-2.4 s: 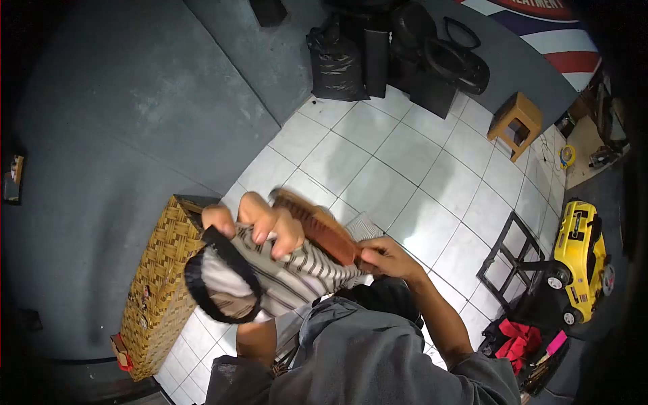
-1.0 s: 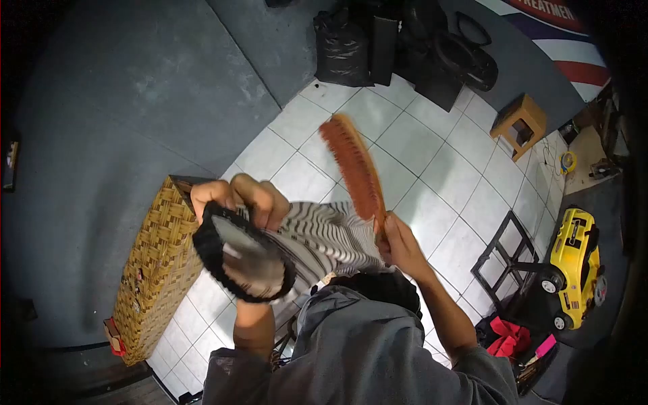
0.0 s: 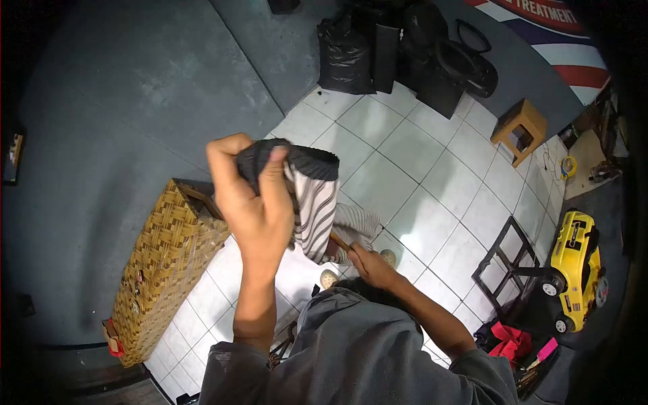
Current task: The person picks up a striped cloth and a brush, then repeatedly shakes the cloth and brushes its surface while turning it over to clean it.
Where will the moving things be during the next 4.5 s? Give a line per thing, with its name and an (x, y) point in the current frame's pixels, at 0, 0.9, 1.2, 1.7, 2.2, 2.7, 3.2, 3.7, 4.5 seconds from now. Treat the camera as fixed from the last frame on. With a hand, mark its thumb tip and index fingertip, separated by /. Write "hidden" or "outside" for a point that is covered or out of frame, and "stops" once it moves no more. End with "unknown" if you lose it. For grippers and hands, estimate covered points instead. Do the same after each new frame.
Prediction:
striped cloth with black collar: (316, 208) (325, 216) (349, 220) (307, 213) (336, 201) (333, 207) (303, 207) (323, 200) (309, 193)
wooden brush with brown bristles: (334, 241) (370, 266) (387, 231) (383, 260) (356, 203) (392, 191) (386, 268) (342, 214) (363, 252)
left hand: (268, 147)/(254, 154) (249, 158)/(242, 160) (318, 154)/(302, 158) (238, 146)/(239, 130) (306, 159)/(306, 124) (288, 167)/(294, 139) (233, 174)/(225, 141) (303, 163)/(302, 131) (263, 164)/(255, 138)
right hand: (357, 256)/(359, 255) (385, 269)/(392, 270) (396, 241)/(394, 248) (391, 270)/(397, 270) (364, 235)/(364, 232) (399, 227)/(393, 231) (389, 270)/(394, 270) (359, 250)/(359, 243) (361, 266)/(363, 254)

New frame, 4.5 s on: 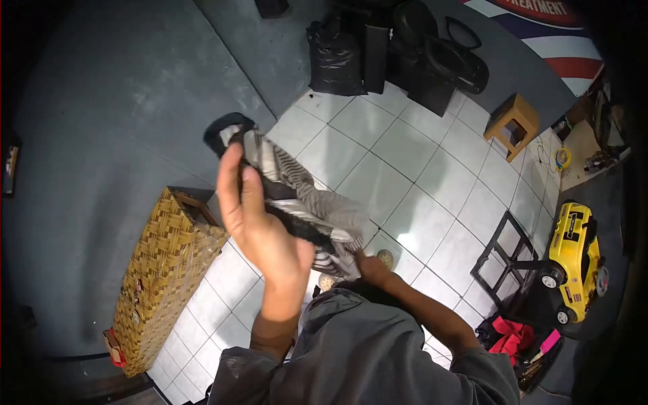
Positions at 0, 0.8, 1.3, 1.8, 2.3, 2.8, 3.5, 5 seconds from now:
striped cloth with black collar: (299, 197) (334, 247) (346, 263) (312, 205) (333, 228) (328, 238) (333, 238) (355, 290)
wooden brush with brown bristles: (359, 253) (363, 182) (383, 257) (527, 205) (378, 200) (388, 258) (394, 225) (392, 259)
left hand: (252, 171)/(243, 144) (311, 238)/(306, 223) (313, 300)/(304, 297) (228, 222)/(216, 193) (282, 255)/(282, 245) (296, 290)/(302, 284) (297, 282)/(304, 267) (311, 292)/(308, 295)
right hand: (357, 267)/(360, 255) (358, 243)/(360, 234) (399, 287)/(404, 275) (432, 187)/(438, 179) (408, 238)/(408, 232) (406, 278)/(411, 276) (411, 260)/(411, 246) (400, 278)/(407, 277)

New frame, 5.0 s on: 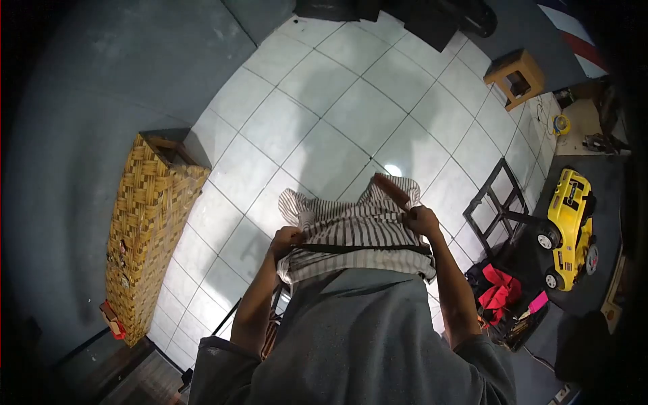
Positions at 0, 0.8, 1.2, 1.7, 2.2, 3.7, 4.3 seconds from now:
striped cloth with black collar: (352, 228) (354, 167) (355, 171) (407, 152) (473, 81) (515, 77) (507, 69)
wooden brush with brown bristles: (394, 193) (419, 147) (412, 125) (433, 130) (464, 112) (490, 116) (431, 205)
left hand: (303, 232)/(299, 234) (285, 205)/(293, 196) (349, 190)/(362, 198) (400, 147)/(402, 158) (486, 105)/(484, 99) (508, 60)/(497, 59) (481, 5)/outside
right hand: (403, 216)/(409, 216) (434, 185)/(438, 178) (399, 177)/(407, 176) (424, 181)/(419, 178) (474, 152)/(452, 169) (482, 148)/(467, 150) (431, 218)/(430, 222)

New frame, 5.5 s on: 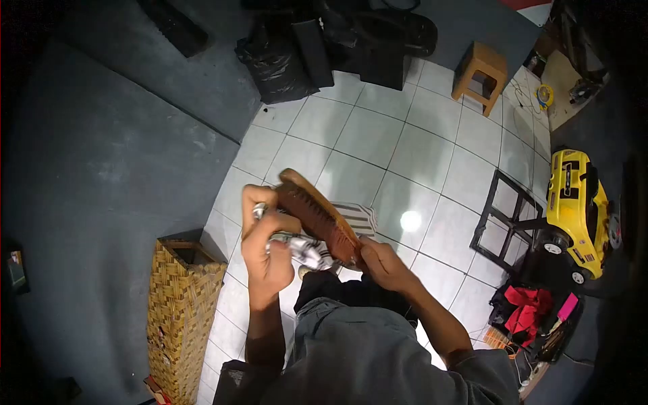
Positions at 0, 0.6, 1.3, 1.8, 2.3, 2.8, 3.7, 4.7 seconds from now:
striped cloth with black collar: (314, 249) (303, 233) (318, 260) (292, 266) (312, 258) (301, 255) (303, 264) (301, 308)
wooden brush with brown bristles: (322, 220) (361, 199) (386, 232) (379, 249) (327, 205) (392, 254) (394, 229) (302, 270)
left hand: (288, 235)/(295, 226) (241, 210)/(240, 206) (201, 227)/(253, 246) (115, 260)/(165, 278) (224, 209)/(264, 236) (170, 229)/(206, 256) (171, 237)/(213, 271) (240, 335)/(251, 340)
right hand: (365, 247)/(361, 255) (377, 244)/(375, 247) (399, 254)/(397, 260) (392, 266)/(396, 264) (365, 239)/(362, 244) (399, 264)/(404, 266) (400, 245)/(396, 255) (352, 257)/(353, 278)

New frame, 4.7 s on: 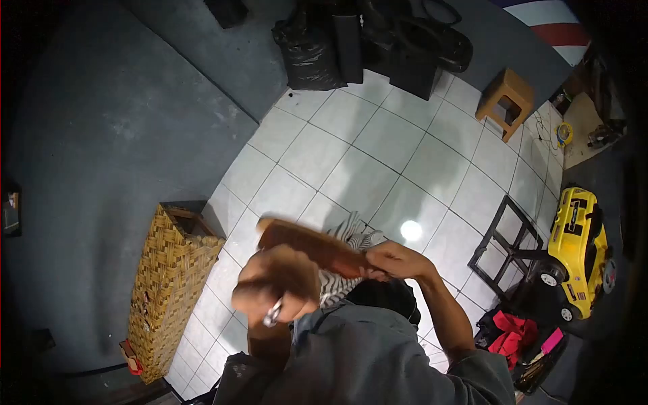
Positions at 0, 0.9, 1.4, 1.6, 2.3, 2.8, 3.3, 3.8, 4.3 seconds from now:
striped cloth with black collar: (336, 279) (293, 279) (299, 259) (292, 260) (302, 226) (313, 242) (288, 252) (337, 244) (318, 242)
wooden brush with brown bristles: (319, 250) (340, 265) (358, 207) (319, 239) (333, 214) (393, 243) (370, 240) (382, 188) (399, 259)
left hand: (268, 300)/(269, 311) (135, 307)/(202, 339) (173, 287)/(233, 298) (180, 257)/(235, 270) (240, 221)/(270, 214) (291, 244)/(244, 231) (225, 275)/(157, 250) (310, 232)/(300, 200) (237, 220)/(221, 190)
right hand: (372, 245)/(368, 267) (378, 269)/(387, 281) (389, 239)/(377, 243) (368, 260)/(355, 257) (367, 253)/(357, 247) (398, 249)/(401, 255) (388, 251)/(394, 253) (399, 238)/(389, 240) (404, 269)/(407, 270)

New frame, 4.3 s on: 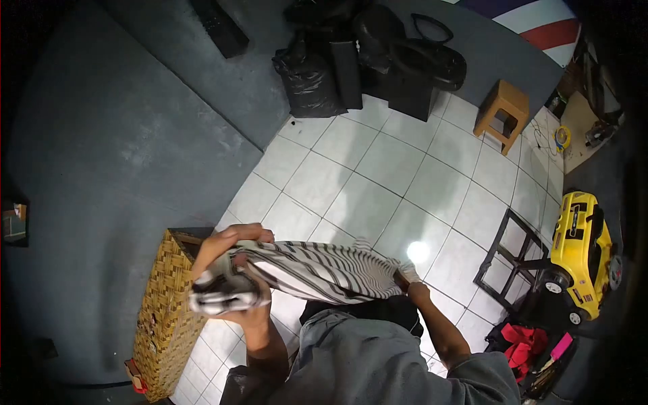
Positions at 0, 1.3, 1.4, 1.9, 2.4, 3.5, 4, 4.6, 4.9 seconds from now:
striped cloth with black collar: (309, 271) (298, 276) (290, 276) (333, 262) (295, 258) (304, 255) (271, 270) (272, 261) (295, 254)
wooden brush with brown bristles: (402, 280) (346, 269) (371, 277) (362, 226) (395, 268) (333, 226) (396, 265) (381, 278) (382, 243)
left hand: (243, 254)/(230, 230) (268, 232)/(253, 230) (238, 233)/(221, 232) (301, 238)/(302, 218) (244, 214)/(240, 203) (264, 222)/(267, 208) (192, 270)/(191, 223) (247, 261)/(203, 222) (271, 240)/(236, 220)
right hand: (407, 290)/(410, 291) (380, 282)/(373, 289) (391, 285)/(395, 289) (395, 261)/(393, 280) (403, 282)/(407, 285) (367, 274)/(363, 257) (405, 276)/(407, 278) (393, 291)/(397, 288) (398, 266)/(396, 266)

